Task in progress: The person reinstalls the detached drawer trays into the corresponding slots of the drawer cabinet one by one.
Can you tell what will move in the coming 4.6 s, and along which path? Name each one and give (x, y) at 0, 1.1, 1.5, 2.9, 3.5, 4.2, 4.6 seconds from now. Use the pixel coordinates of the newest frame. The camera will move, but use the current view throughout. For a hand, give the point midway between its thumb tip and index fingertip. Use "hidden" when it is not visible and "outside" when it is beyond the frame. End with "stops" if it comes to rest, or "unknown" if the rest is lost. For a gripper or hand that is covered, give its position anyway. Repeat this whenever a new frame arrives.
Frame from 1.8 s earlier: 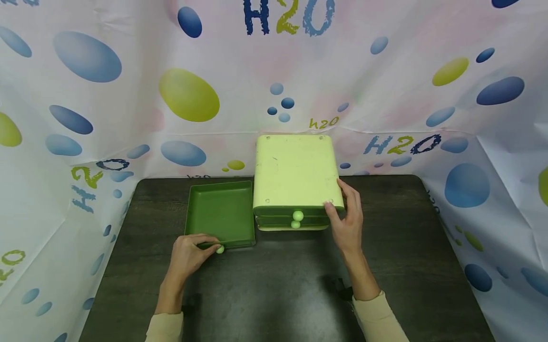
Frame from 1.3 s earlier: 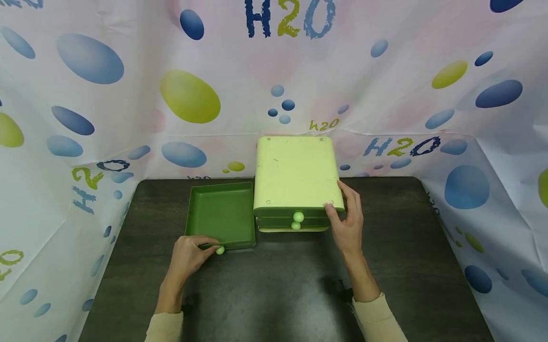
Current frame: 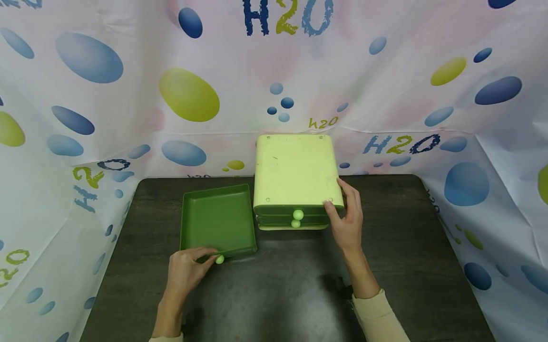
green drawer tray: (218, 221) (218, 232) (219, 235) (224, 248) (226, 257) (227, 266) (234, 272)
left hand: (216, 256) (217, 269) (218, 274) (224, 289) (228, 301) (232, 314) (235, 319)

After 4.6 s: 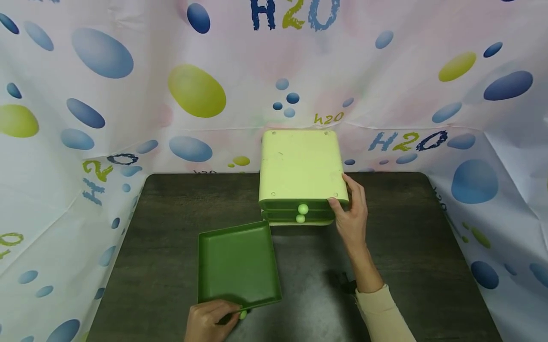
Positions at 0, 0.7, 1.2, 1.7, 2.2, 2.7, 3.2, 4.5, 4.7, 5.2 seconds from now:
green drawer tray: (239, 266) (252, 264) (259, 263) (271, 261) (274, 261) (282, 262) (284, 261) (296, 262) stops
left hand: (240, 312) (253, 310) (259, 310) (269, 305) (273, 305) (283, 305) (287, 303) (302, 306) (304, 304) (305, 301)

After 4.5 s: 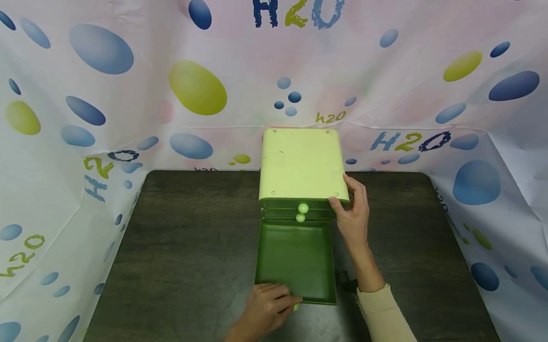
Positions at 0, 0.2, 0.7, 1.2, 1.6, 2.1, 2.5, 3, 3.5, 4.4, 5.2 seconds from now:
green drawer tray: (295, 261) (297, 260) (298, 258) (299, 252) (299, 250) (298, 245) (299, 243) (299, 241) (299, 238) stops
left hand: (301, 305) (303, 304) (305, 300) (305, 287) (303, 285) (299, 274) (299, 270) (300, 264) (301, 262) (300, 254) (300, 251)

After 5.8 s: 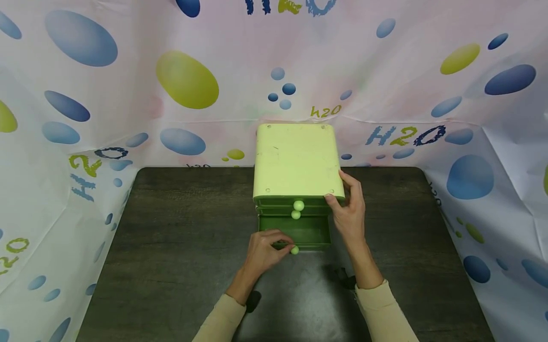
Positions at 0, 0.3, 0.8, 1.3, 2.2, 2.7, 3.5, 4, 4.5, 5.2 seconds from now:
green drawer tray: (295, 231) (295, 230) (295, 228) (294, 226) (294, 226) (293, 225) (293, 223) (294, 221) stops
left hand: (294, 246) (294, 243) (293, 239) (292, 235) (278, 230) (274, 227) (266, 225) (266, 222) (266, 218) (266, 214)

